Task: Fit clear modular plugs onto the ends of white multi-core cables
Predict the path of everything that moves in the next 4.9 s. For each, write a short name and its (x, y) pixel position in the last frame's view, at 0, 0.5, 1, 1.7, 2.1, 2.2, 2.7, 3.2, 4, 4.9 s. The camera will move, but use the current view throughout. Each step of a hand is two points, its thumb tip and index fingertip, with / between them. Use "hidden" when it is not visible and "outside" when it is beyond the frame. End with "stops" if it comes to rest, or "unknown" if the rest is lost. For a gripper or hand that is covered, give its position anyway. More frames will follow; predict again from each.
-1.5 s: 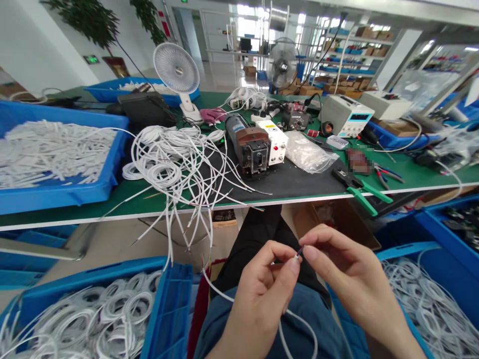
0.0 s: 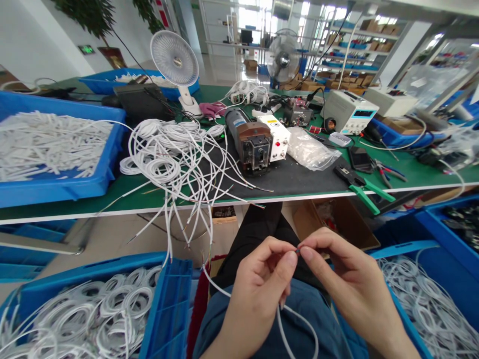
left hand: (295, 251)/(298, 263) (286, 249)/(289, 263) (292, 256)/(296, 269) (289, 256)/(293, 269) (290, 257)/(294, 270) (289, 257)/(293, 270) (291, 259)/(295, 270) (285, 253)/(289, 264) (292, 255)/(293, 258) (294, 257)/(293, 262)
right hand: (303, 249)/(300, 257) (298, 260)/(297, 266) (298, 251)/(303, 264) (293, 242)/(296, 256) (298, 249)/(297, 258) (297, 249)/(299, 260) (295, 248)/(299, 261) (299, 261)/(297, 254) (302, 257)/(299, 249) (298, 252)/(298, 252)

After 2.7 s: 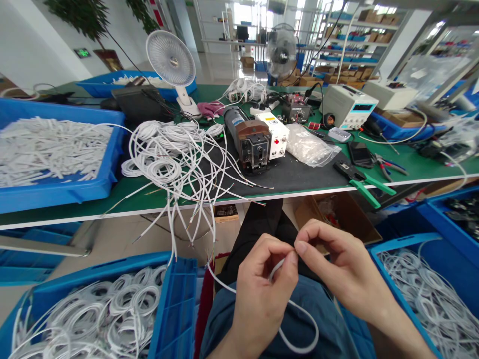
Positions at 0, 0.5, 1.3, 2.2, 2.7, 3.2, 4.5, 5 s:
left hand: (292, 253)/(296, 264) (285, 248)/(290, 258) (293, 249)/(294, 253) (294, 251)/(294, 257) (292, 250)/(291, 253) (292, 251)/(291, 254) (293, 253)/(290, 261) (292, 249)/(292, 255)
right hand: (296, 242)/(299, 256) (299, 255)/(297, 249) (302, 252)/(299, 244) (299, 247)/(299, 247) (302, 243)/(303, 240) (299, 251)/(303, 256) (295, 269)/(296, 274) (298, 262)/(298, 268)

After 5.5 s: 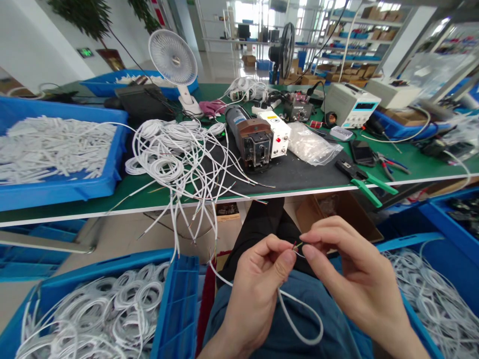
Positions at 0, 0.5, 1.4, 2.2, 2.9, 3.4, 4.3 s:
left hand: (295, 250)/(293, 253) (296, 251)/(292, 254) (290, 249)/(289, 254) (288, 249)/(288, 259) (289, 251)/(292, 262) (288, 252)/(292, 261) (292, 253)/(296, 264)
right hand: (306, 249)/(303, 245) (305, 255)/(304, 260) (298, 250)/(299, 259) (295, 256)/(294, 256) (300, 249)/(300, 262) (297, 253)/(300, 264) (299, 252)/(299, 262)

